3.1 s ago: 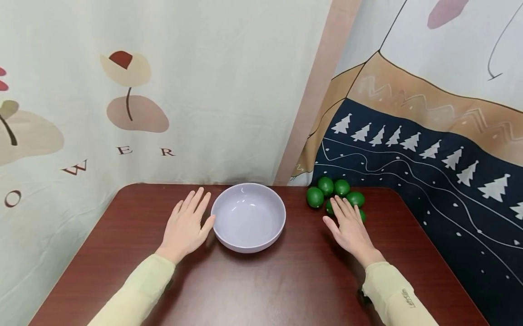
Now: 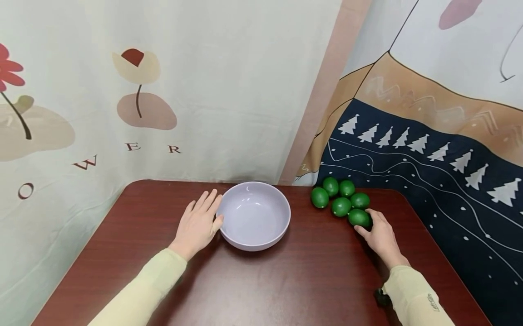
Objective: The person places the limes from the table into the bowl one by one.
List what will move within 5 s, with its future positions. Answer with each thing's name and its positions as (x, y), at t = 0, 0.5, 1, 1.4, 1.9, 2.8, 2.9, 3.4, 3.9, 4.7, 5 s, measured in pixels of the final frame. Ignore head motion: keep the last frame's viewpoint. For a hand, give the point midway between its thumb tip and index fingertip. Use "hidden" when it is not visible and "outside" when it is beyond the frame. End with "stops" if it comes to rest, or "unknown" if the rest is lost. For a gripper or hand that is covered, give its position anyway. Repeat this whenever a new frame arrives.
green lime: (360, 218) (360, 217) (359, 217) (354, 216) (344, 212) (316, 205) (312, 205) (292, 205) (281, 204) (269, 199) (263, 199)
right hand: (355, 218) (356, 217) (355, 218) (349, 216) (338, 212) (309, 206) (305, 205) (285, 206) (274, 204) (261, 200) (255, 200)

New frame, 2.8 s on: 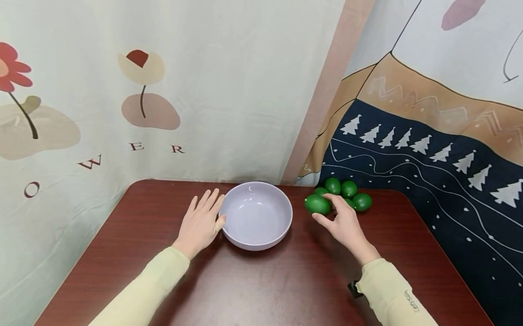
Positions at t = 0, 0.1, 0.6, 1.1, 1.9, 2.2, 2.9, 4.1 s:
green lime: (318, 205) (314, 204) (295, 205) (283, 203) (271, 199) (265, 199) (260, 199) (254, 202)
right hand: (311, 206) (307, 205) (287, 206) (276, 204) (263, 200) (257, 200) (251, 201) (246, 202)

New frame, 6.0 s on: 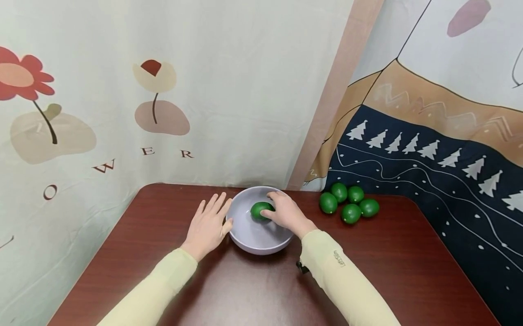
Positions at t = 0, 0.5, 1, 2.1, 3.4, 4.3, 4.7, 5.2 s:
right hand: (257, 204) (267, 198) (281, 197) (314, 197) (323, 199) stops

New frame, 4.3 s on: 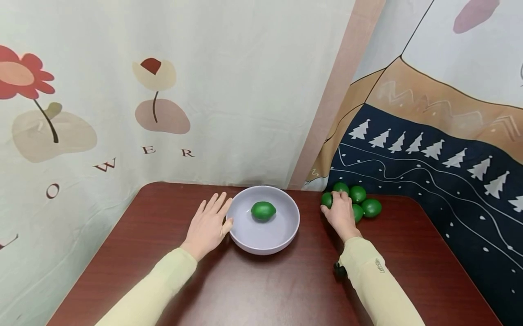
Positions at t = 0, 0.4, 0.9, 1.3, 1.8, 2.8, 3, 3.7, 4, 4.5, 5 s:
green lime: (328, 201) (328, 201) (326, 201) (325, 201) (323, 201) (316, 202) (314, 202) (307, 201) (304, 201) (297, 203) (288, 207)
right hand: (321, 199) (322, 200) (321, 200) (319, 200) (317, 201) (310, 201) (308, 201) (302, 202) (298, 202) (291, 204) (281, 208)

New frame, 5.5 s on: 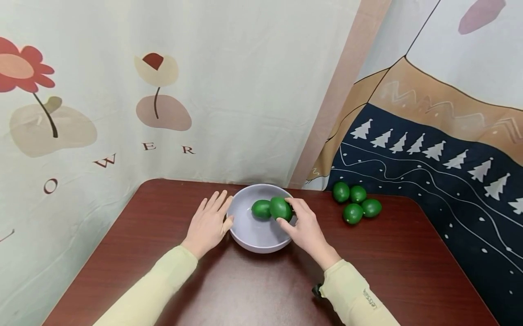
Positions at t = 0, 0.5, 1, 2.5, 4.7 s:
green lime: (280, 209) (275, 215) stops

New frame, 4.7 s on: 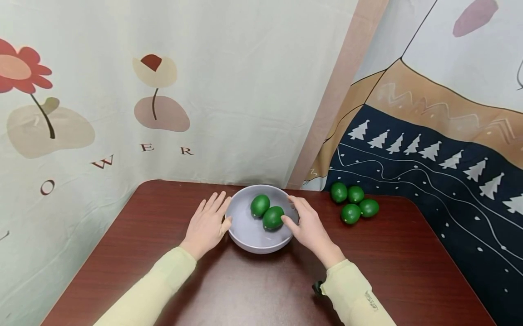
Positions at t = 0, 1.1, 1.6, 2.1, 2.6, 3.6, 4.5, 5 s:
right hand: (277, 207) (298, 204) (305, 204) (316, 204) (330, 204) (347, 206) (347, 209) (345, 210)

